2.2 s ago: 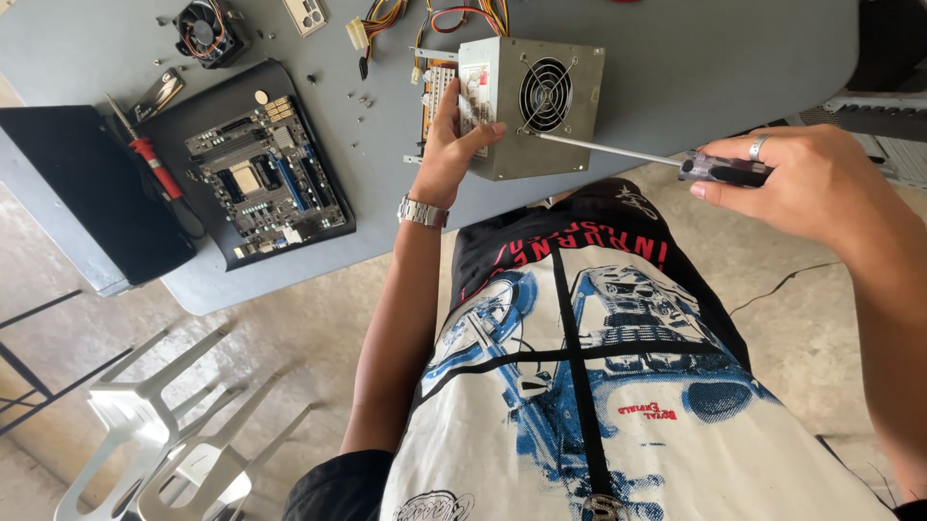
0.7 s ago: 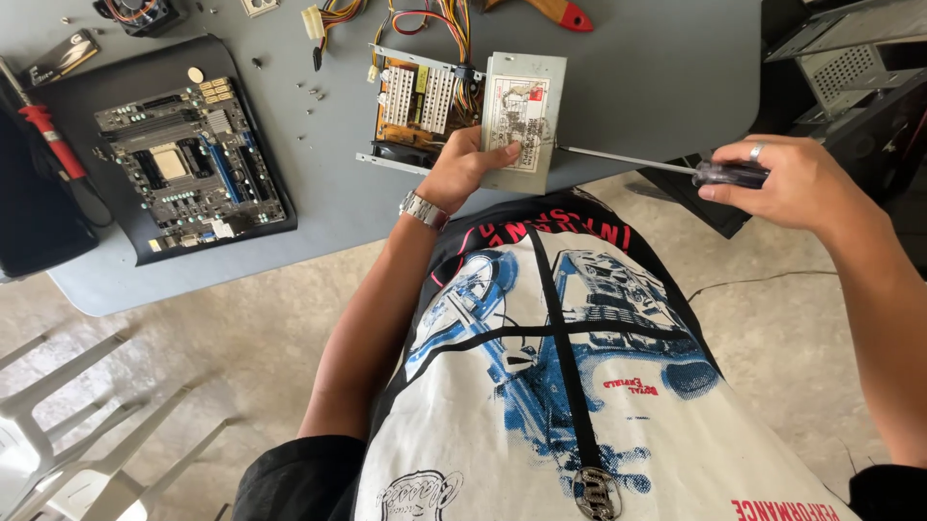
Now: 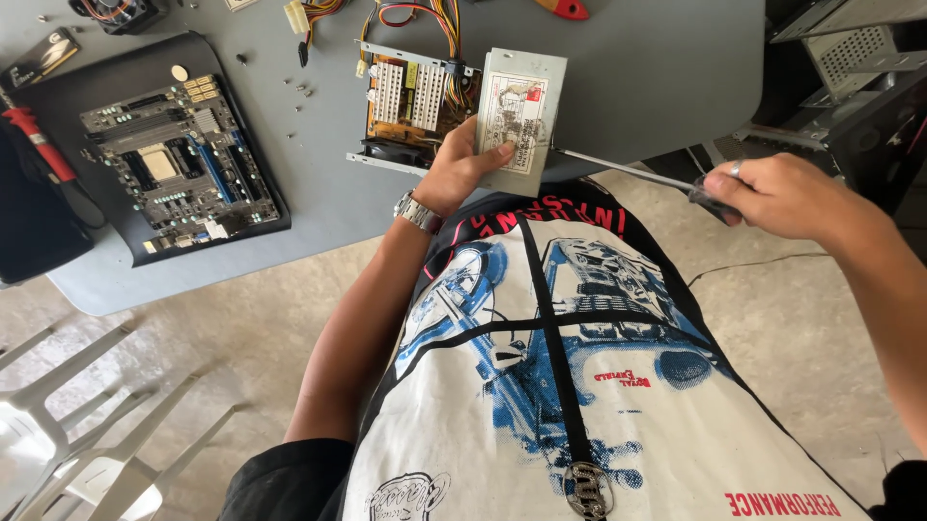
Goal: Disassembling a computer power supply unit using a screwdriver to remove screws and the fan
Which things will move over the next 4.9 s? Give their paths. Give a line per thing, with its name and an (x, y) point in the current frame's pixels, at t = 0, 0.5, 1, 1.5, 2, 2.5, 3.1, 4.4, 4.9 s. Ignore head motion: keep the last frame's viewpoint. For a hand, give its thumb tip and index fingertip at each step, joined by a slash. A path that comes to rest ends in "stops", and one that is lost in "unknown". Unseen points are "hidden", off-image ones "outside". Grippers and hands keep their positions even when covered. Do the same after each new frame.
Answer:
long screwdriver with dark handle: (660, 179) (661, 156) (656, 172) (650, 182) (654, 180) (655, 181) (660, 173) (655, 187) (653, 197)
grey metal power supply cover with fan: (520, 120) (520, 121) (523, 123) (522, 121) (520, 119) (530, 119) (533, 117) (549, 115) (549, 117)
left hand: (513, 147)/(515, 127) (510, 147)/(510, 134) (513, 149)/(517, 132) (512, 147)/(517, 130) (511, 143)/(515, 131) (516, 142)/(519, 130) (523, 141)/(521, 126) (532, 139)/(525, 130) (533, 140)/(524, 130)
right hand: (709, 181)/(718, 212) (690, 176)/(704, 147) (686, 197)/(708, 189) (683, 209)/(696, 187) (685, 213)/(716, 194) (675, 199)/(689, 195) (684, 191)/(706, 171) (677, 217)/(696, 197) (674, 228)/(681, 217)

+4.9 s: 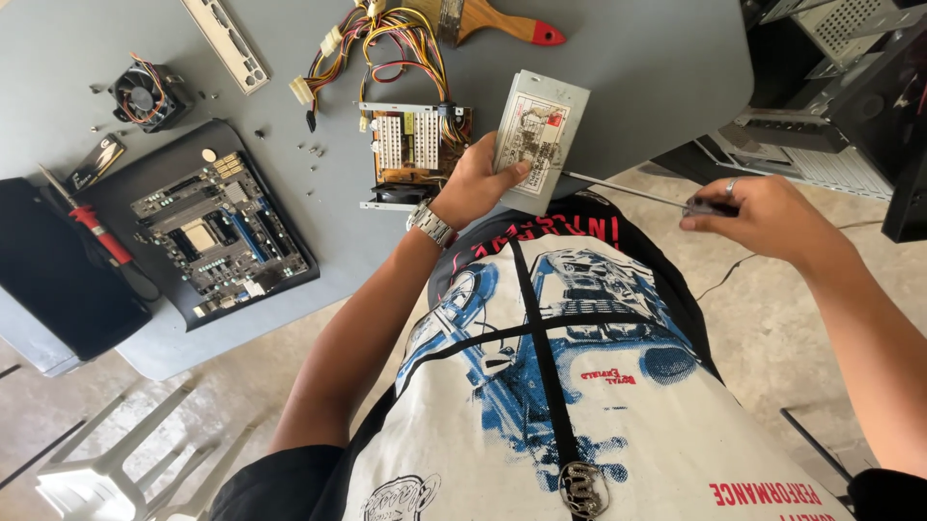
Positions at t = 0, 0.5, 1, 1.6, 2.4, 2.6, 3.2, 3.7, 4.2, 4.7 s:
long screwdriver with dark handle: (656, 198) (657, 198) (653, 206) (658, 217) (656, 198) (653, 205) (654, 201) (662, 188) (664, 193) hidden
grey metal power supply cover with fan: (539, 140) (544, 139) (542, 138) (541, 138) (535, 136) (535, 134) (536, 133) (553, 150) (556, 150) (570, 150)
left hand: (527, 164)/(518, 155) (531, 163)/(521, 151) (528, 161)/(519, 156) (526, 160)/(517, 157) (523, 160)/(519, 154) (524, 160)/(521, 152) (525, 157)/(519, 154) (540, 188)/(559, 179) (578, 192)/(571, 167) (554, 188)/(563, 175)
right hand: (682, 226)/(689, 213) (680, 233)/(708, 213) (672, 228)/(689, 210) (672, 253)/(679, 217) (682, 223)/(687, 207) (685, 210)/(680, 233) (687, 213)/(679, 210) (687, 198)/(685, 193) (648, 204)/(675, 193) (638, 212)/(659, 207)

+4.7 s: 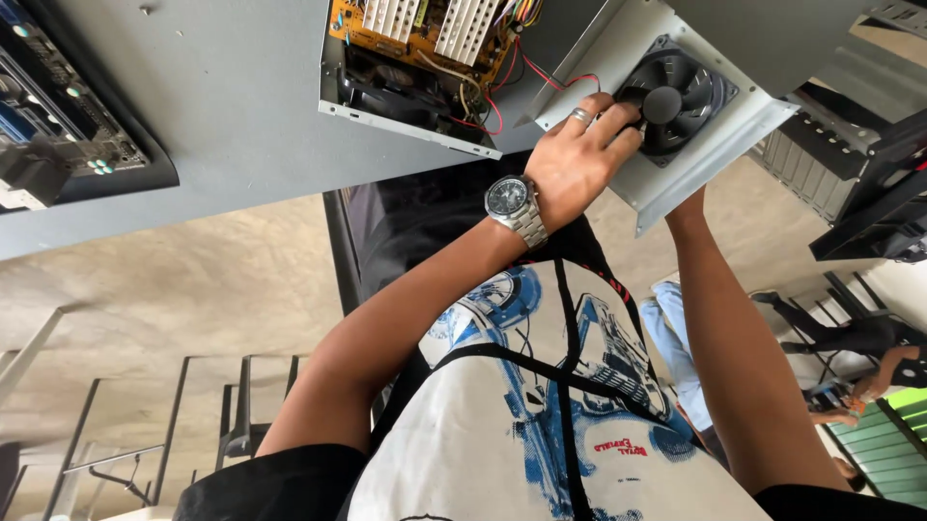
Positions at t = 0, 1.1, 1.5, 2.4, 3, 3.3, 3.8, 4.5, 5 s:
long screwdriver with dark handle: hidden (744, 199) (802, 199) (722, 190) (732, 152) (728, 126) (755, 172) (753, 182) (732, 251)
grey metal power supply cover with fan: (666, 104) (672, 106) (628, 70) (637, 108) (645, 85) (632, 65) (704, 112) (660, 117) (645, 121)
left hand: (618, 147)/(637, 135) (667, 162)/(639, 63) (661, 161)/(653, 70) (543, 105)/(540, 93) (586, 49)/(575, 4) (633, 40)/(551, 16) (739, 74)/(697, 83) (715, 76)/(681, 49) (707, 90)/(660, 64)
right hand: (632, 159)/(655, 161) (690, 163)/(689, 160) (714, 167)/(793, 118) (666, 192)/(675, 195) (662, 166)/(690, 176) (661, 165)/(670, 151) (667, 208)/(666, 203) (710, 260)/(741, 226) (710, 304)/(739, 270)

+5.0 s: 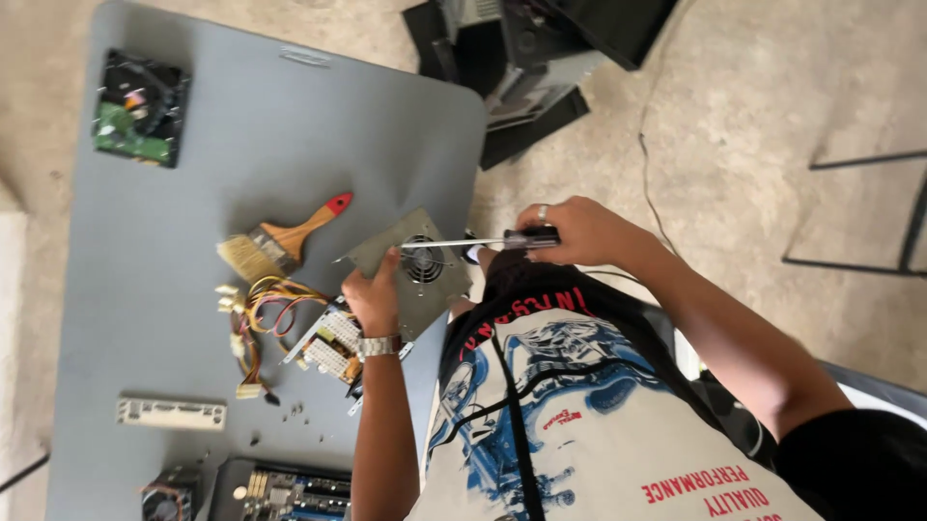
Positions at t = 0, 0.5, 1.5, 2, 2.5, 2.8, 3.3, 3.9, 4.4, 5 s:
long screwdriver with dark handle: (485, 242) (485, 242) (498, 245) (532, 253) (543, 264) (548, 264) (550, 272) (532, 272) (528, 274) (514, 268)
grey metal power supply cover with fan: (410, 268) (415, 274) (415, 273) (428, 259) (430, 259) (429, 258) (424, 259) (433, 261) (429, 260) (422, 255)
left hand: (394, 244)/(387, 256) (403, 269)/(401, 280) (412, 269)/(405, 296) (439, 268)/(430, 268) (439, 272)/(435, 273) (440, 276)/(435, 272) (437, 279)/(429, 272) (449, 268)/(431, 266) (443, 274)/(423, 272) (429, 263)/(417, 270)
right hand: (530, 257)/(518, 226) (536, 255)/(512, 225) (548, 251)/(524, 228) (571, 257)/(573, 230) (589, 273)/(589, 251) (598, 304)/(600, 258) (594, 287)/(590, 273) (578, 303)/(581, 257) (572, 264)/(590, 282) (556, 289)/(554, 261)

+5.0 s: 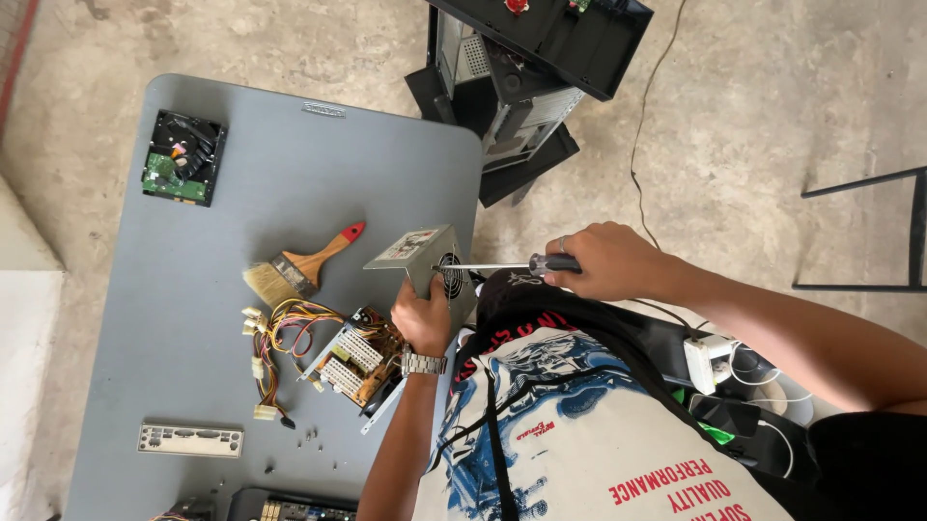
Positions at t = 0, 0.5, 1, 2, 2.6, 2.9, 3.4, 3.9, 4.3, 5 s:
long screwdriver with dark handle: (514, 266) (503, 208) (412, 226) (381, 248) (452, 209) (465, 196) (448, 269) (469, 253) (477, 258) (502, 249)
grey metal power supply cover with fan: (430, 271) (401, 294) (401, 286) stops
small silver screw: hidden hidden hidden hidden hidden hidden (355, 303) (378, 287) (387, 293) (425, 293)
left hand: (437, 276)/(426, 284) (380, 288)/(373, 292) (342, 370)/(339, 362) (305, 433)/(305, 429) (311, 434)/(311, 442) (301, 444)/(297, 454) (349, 318)/(355, 306) (373, 293)/(379, 282) (380, 303)/(385, 292) (430, 311)/(395, 326)
right hand: (553, 281)/(551, 259) (560, 242)/(553, 199) (449, 257)/(453, 240) (422, 280)/(428, 259) (486, 254)/(489, 228) (505, 234)/(506, 216) (501, 270)/(486, 249) (520, 252)/(501, 231) (527, 255)/(508, 236) (549, 238)/(530, 226)

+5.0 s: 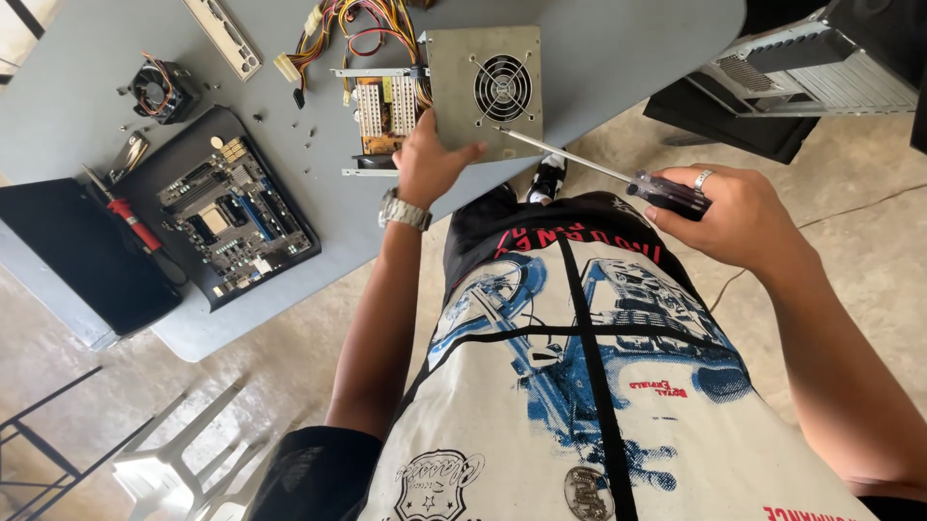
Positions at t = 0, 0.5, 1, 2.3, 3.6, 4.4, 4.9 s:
long screwdriver with dark handle: (605, 171) (595, 157) (608, 146) (643, 157) (633, 143) (604, 144) (543, 105)
grey metal power supply cover with fan: (485, 94) (490, 95) (507, 93) (538, 83) (524, 82) (497, 82) (473, 109)
small silver screw: (497, 127) (492, 128) (501, 125) (534, 131) (526, 129) (511, 127) hidden
left hand: (486, 148)/(447, 125) (479, 135)/(454, 120) (495, 133)/(467, 120) (520, 148)/(514, 125) (520, 137)/(505, 117) (508, 137)/(495, 107) (412, 114)/(405, 101)
right hand: (654, 213)/(655, 182) (644, 191)/(642, 156) (666, 176)/(660, 142) (679, 190)/(691, 179) (681, 171)/(691, 138) (634, 183)/(672, 152) (569, 152)/(609, 118)

